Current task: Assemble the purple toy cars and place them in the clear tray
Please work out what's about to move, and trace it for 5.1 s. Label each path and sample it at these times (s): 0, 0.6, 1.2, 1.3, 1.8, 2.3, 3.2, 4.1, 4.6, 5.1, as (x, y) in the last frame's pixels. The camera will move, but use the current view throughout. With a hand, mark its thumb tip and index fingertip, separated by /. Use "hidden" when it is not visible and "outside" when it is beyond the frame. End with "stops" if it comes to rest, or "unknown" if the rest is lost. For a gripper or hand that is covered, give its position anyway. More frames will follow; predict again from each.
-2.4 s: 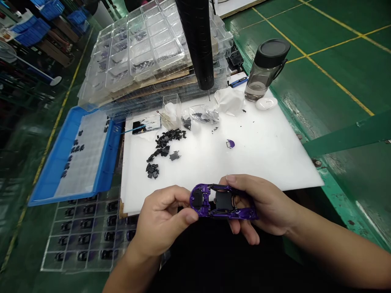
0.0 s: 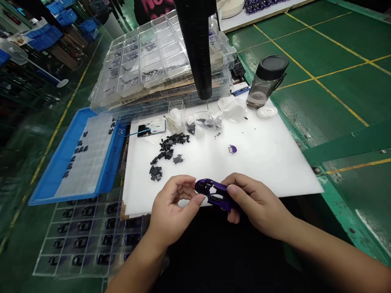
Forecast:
purple toy car body: (218, 195) (218, 200) (218, 199) (218, 199) (221, 200) (219, 206) (219, 210) (220, 203) (224, 204) (225, 208)
left hand: (202, 192)/(196, 180) (201, 187)/(197, 188) (202, 186)/(197, 187) (202, 187)/(198, 187) (193, 182)/(197, 190) (197, 191)/(197, 201) (192, 199)/(195, 188) (199, 205)/(202, 203) (196, 213)/(197, 216) (195, 218)/(194, 224)
right hand: (225, 185)/(221, 195) (220, 182)/(223, 201) (220, 182)/(224, 201) (220, 182)/(224, 201) (224, 181)/(223, 201) (225, 187)/(220, 204) (228, 194)/(220, 206) (221, 187)/(224, 206) (223, 180)/(225, 204) (224, 182)/(225, 208)

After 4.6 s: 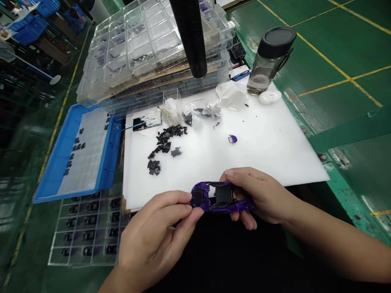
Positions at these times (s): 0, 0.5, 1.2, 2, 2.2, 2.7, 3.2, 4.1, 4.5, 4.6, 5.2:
purple toy car body: (222, 197) (223, 201) (225, 202) (223, 203) (223, 203) (211, 201) (212, 199) (212, 200) (213, 195) (213, 195) (209, 197)
left hand: (192, 207)/(193, 210) (191, 213)/(190, 220) (192, 214)/(192, 218) (188, 208)/(188, 214) (190, 209)/(190, 212) (191, 196)/(197, 185) (192, 202)/(196, 190) (190, 203)/(198, 195) (185, 207)/(189, 187) (185, 211)/(188, 184) (189, 195)/(188, 199)
right hand: (221, 171)/(225, 197) (222, 173)/(225, 200) (223, 174)/(222, 207) (220, 178)/(226, 219) (219, 177)/(228, 220) (219, 189)/(211, 196) (222, 183)/(213, 194) (224, 185)/(212, 192) (227, 217)/(217, 179) (228, 219)/(218, 180) (223, 207)/(216, 190)

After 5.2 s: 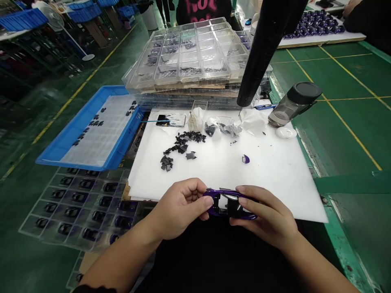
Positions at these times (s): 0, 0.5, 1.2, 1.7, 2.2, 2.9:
purple toy car body: (229, 204) (227, 201) (229, 200) (232, 199) (223, 193) (196, 192)
left hand: (214, 198)/(208, 201) (214, 192)/(208, 198) (216, 180)/(215, 187) (219, 178)/(217, 185) (207, 179)/(209, 183) (174, 180)/(183, 188)
right hand: (235, 219)/(238, 199) (235, 212)/(236, 201) (231, 212)/(236, 194) (229, 208)/(235, 189) (224, 202)/(229, 183) (202, 203)/(203, 181)

